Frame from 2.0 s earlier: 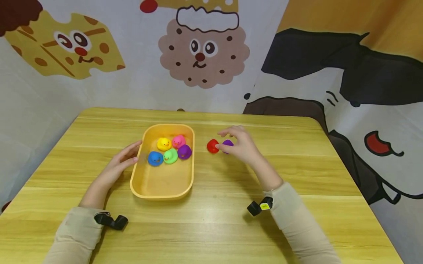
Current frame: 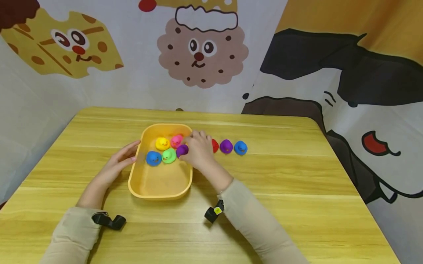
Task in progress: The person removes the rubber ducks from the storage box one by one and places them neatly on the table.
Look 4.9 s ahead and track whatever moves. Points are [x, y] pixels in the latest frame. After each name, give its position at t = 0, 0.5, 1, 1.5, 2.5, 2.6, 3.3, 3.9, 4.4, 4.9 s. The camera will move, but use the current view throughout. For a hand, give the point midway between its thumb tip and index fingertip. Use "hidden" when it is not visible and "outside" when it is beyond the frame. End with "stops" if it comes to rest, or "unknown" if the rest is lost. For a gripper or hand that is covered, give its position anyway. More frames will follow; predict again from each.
purple rubber duck: [182, 151] [182, 151] [181, 152] [181, 151] [180, 147] [181, 147] [186, 145] [197, 142] [215, 135] [230, 133]
right hand: [180, 152] [182, 153] [183, 153] [181, 152] [180, 148] [181, 148] [188, 147] [199, 143] [218, 135] [232, 133]

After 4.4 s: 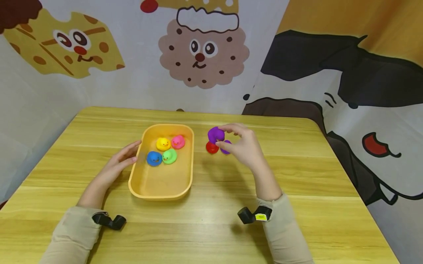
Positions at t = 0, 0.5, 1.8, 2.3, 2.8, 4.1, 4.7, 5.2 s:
purple rubber duck: [216, 136] [230, 134] [255, 141] [258, 145] [257, 148] stops
right hand: [218, 136] [232, 133] [258, 139] [260, 143] [260, 146] [259, 149] [260, 136] [252, 128]

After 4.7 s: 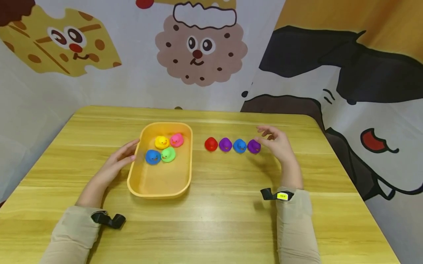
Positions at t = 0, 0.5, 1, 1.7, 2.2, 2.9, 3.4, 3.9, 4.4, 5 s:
right hand: [258, 133] [250, 126] [233, 128] [211, 135] [191, 143] [169, 148] [166, 149] [164, 153] stops

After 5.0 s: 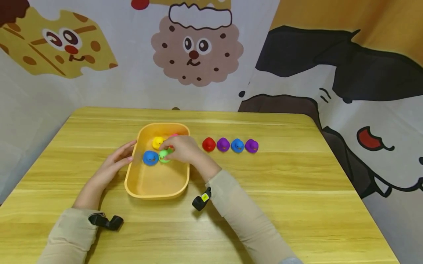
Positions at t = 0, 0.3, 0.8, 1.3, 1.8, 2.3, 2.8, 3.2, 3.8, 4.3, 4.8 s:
green rubber duck: [165, 155] [165, 153] [164, 149] [168, 147] [180, 148] [198, 148] [215, 145] [230, 143] [251, 143] [261, 141] [267, 142]
right hand: [162, 156] [161, 152] [161, 149] [166, 147] [179, 149] [198, 149] [216, 146] [231, 145] [253, 143] [265, 141] [271, 142]

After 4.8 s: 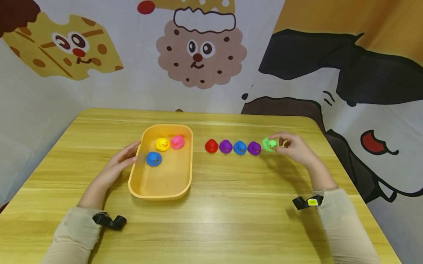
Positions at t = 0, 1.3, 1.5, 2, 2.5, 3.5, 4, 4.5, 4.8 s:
right hand: [274, 145] [273, 148] [273, 149] [274, 146] [268, 139] [213, 147] [182, 154] [162, 159] [156, 158]

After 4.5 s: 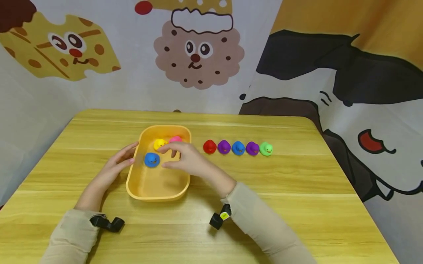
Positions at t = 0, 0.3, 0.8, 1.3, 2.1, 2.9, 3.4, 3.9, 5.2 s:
blue rubber duck: [152, 160] [152, 160] [152, 160] [151, 160] [151, 159] [154, 154] [163, 150] [179, 147] [236, 140]
right hand: [160, 160] [153, 159] [150, 158] [150, 161] [148, 160] [151, 156] [161, 152] [178, 149] [239, 141]

